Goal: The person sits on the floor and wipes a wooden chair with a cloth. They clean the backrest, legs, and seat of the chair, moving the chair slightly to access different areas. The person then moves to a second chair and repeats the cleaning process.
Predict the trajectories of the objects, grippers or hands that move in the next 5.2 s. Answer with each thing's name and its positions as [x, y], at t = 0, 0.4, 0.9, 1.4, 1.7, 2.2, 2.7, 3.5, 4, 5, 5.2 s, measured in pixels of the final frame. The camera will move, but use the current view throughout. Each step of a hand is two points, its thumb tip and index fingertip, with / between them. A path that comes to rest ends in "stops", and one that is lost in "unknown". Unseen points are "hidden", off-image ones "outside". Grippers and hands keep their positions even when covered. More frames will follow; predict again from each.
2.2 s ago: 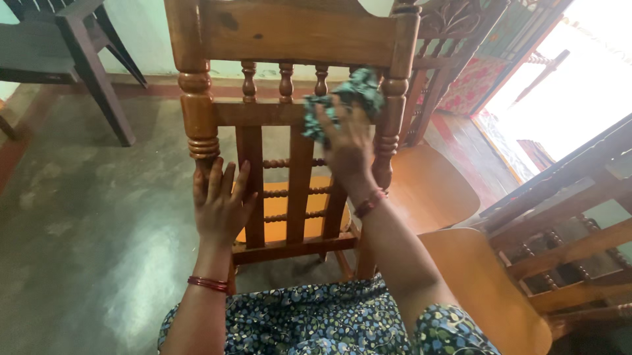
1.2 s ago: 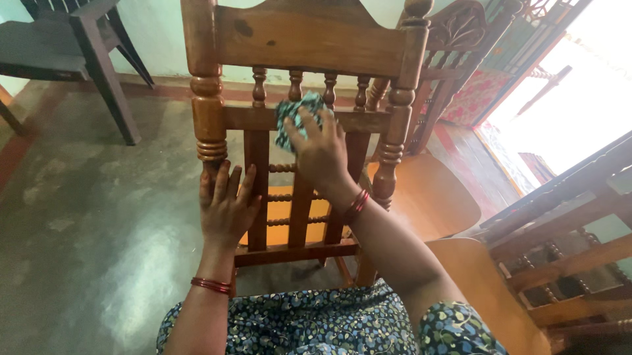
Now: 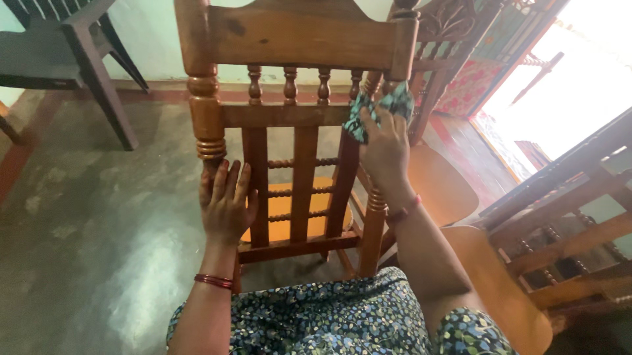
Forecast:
green patterned cloth: [378, 111] [229, 71] [234, 165] [252, 233] [253, 265] [238, 189] [262, 245] [322, 217] [306, 184] [261, 152] [249, 135]
carved wooden chair: [299, 158] [306, 162] [310, 163] [313, 172] [312, 170] [318, 171] [309, 175] [307, 173] stops
left hand: [253, 188]/[246, 163] [241, 184]/[208, 161] [217, 208]/[198, 178] [230, 217]/[217, 204] [229, 236]/[227, 228] [216, 213]/[234, 201] [240, 209]/[221, 208] [258, 244]/[262, 220] [259, 246]/[257, 225] [258, 244]/[254, 232] [258, 244]/[254, 233]
right hand: [367, 145]/[361, 114] [241, 98]/[212, 51] [223, 195]/[209, 176] [239, 281]/[226, 263] [251, 307]/[235, 300] [250, 219]/[235, 185] [275, 262]/[259, 255] [322, 236]/[325, 216] [305, 206]/[293, 191] [246, 184]/[234, 169] [262, 160]/[254, 129]

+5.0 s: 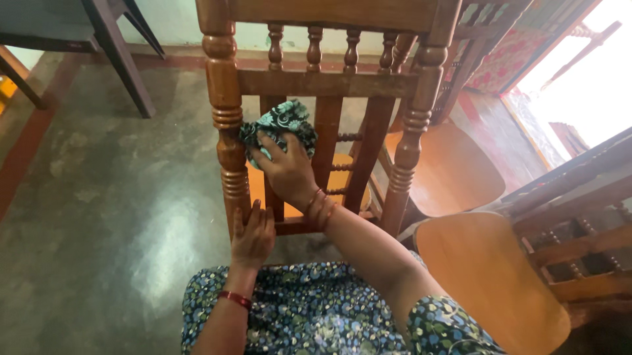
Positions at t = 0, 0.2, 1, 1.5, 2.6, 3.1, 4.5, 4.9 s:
green patterned cloth: [279, 129] [269, 110] [294, 100] [375, 120] [348, 208] stops
left hand: [271, 223]/[267, 210] [271, 222]/[267, 211] [270, 225]/[267, 212] [272, 224]/[269, 211] [342, 179]/[355, 159] [308, 191]/[303, 200] [334, 192]/[332, 192] [328, 197]/[330, 203]
right hand: [263, 161]/[252, 145] [281, 137]/[275, 104] [287, 116]/[276, 109] [370, 147]/[376, 121] [342, 227]/[340, 208] [345, 222]/[339, 208] stops

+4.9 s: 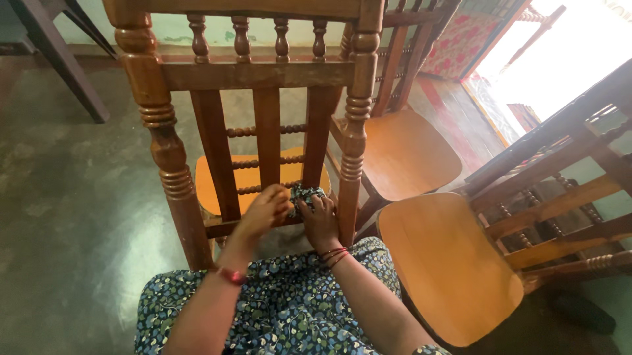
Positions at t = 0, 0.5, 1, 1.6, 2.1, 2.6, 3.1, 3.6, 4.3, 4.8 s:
green patterned cloth: [306, 199] [302, 201] [354, 118] [360, 161] [359, 121] [384, 112] [358, 113] [296, 74] [358, 103] [378, 117]
left hand: [284, 192]/[287, 197] [143, 205]/[115, 214] [218, 149]/[184, 128] [229, 158]/[192, 139] [232, 157]/[198, 144] stops
right hand: [307, 213]/[299, 201] [306, 213]/[299, 198] [343, 139]/[354, 114] [353, 179]/[362, 159] [346, 143]/[355, 123] [372, 134]/[389, 109] [350, 134]/[360, 111] [284, 106]/[276, 74] [353, 125]/[357, 100] [353, 136]/[362, 114]

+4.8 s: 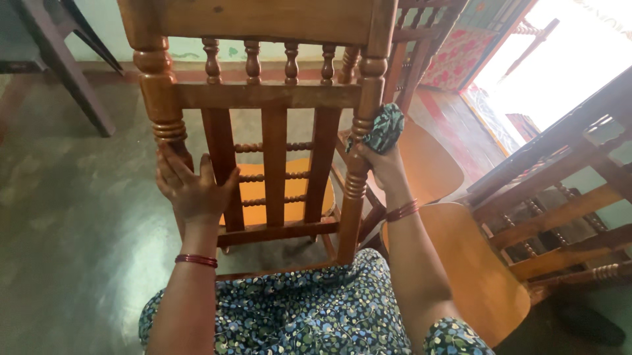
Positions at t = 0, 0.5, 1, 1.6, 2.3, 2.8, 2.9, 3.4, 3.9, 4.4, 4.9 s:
green patterned cloth: [383, 128] [389, 146] [393, 150] [373, 167] [327, 215] [327, 197] [322, 194] [311, 208] [313, 202] [318, 245] [306, 226]
carved wooden chair: [275, 163] [278, 164] [273, 166] [266, 168] [244, 180] [244, 172] [244, 173] [221, 169] [195, 191] [195, 201] [197, 212]
left hand: [236, 167]/[204, 155] [229, 162]/[204, 125] [235, 161]/[178, 127] [226, 162]/[161, 132] [308, 202]/[225, 156] [311, 188]/[257, 164] [311, 191]/[253, 167] [251, 195]/[213, 156] [136, 232]/[111, 197] [77, 212]/[57, 191] [77, 232]/[37, 224]
right hand: [359, 146]/[367, 125] [359, 160]/[377, 138] [360, 161]/[385, 140] [344, 178]/[363, 154] [315, 225]/[317, 205] [324, 194]/[319, 192] [317, 191]/[316, 189] [307, 205]/[311, 204] [309, 205]/[312, 201] [316, 243]/[318, 241] [305, 241]/[317, 221]

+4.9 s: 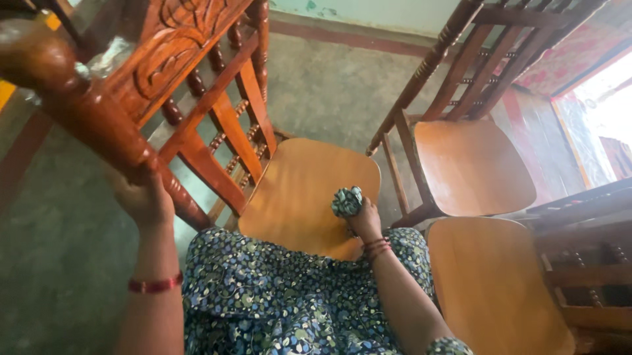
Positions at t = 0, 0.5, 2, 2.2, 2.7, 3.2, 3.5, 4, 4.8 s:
green patterned cloth: [347, 202] [302, 194] [302, 218] [330, 185] [245, 115] [266, 187] [234, 133] [247, 176] [249, 76]
carved wooden chair: [252, 166] [260, 164] [261, 170] [261, 172] [264, 172] [266, 169] stops
left hand: [152, 163]/[118, 146] [296, 207]/[282, 191] [292, 198]/[272, 193] [292, 198]/[270, 193] [265, 185]/[261, 184] [261, 190]/[264, 190] [270, 199]/[275, 200] [263, 192]/[264, 190] [277, 193]/[270, 192]
right hand: [343, 217]/[358, 200] [303, 214]/[298, 204] [302, 239]/[295, 230] [331, 198]/[330, 190] [244, 143]/[246, 124] [266, 213]/[260, 200] [251, 160]/[246, 135] [253, 197]/[246, 183] [254, 104]/[251, 80]

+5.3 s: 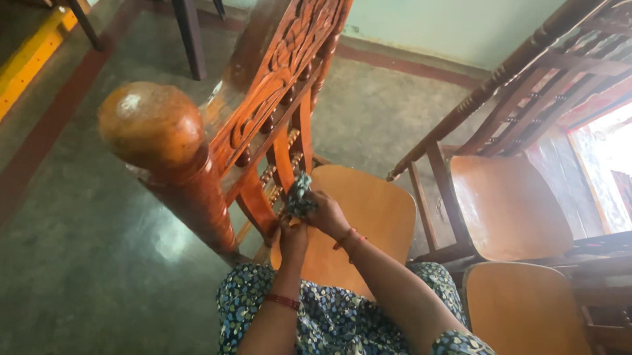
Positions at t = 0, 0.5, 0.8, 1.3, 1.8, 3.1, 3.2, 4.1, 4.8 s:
green patterned cloth: [299, 195] [304, 116] [304, 177] [310, 220] [371, 176] [325, 250] [312, 240] [353, 225] [356, 232]
left hand: [306, 219]/[290, 216] [303, 216]/[291, 214] [301, 216]/[289, 215] [299, 214]/[289, 216] [311, 221]/[293, 216] [300, 252]/[291, 240] [293, 249]/[283, 238] [309, 255]/[293, 230] [335, 280]/[307, 231]
right hand: [307, 209]/[306, 190] [306, 132]/[307, 106] [305, 200]/[300, 179] [300, 258]/[293, 239] [368, 191]/[367, 175] [320, 279]/[311, 257] [306, 280]/[296, 253] [347, 244]/[343, 226] [359, 246]/[343, 231]

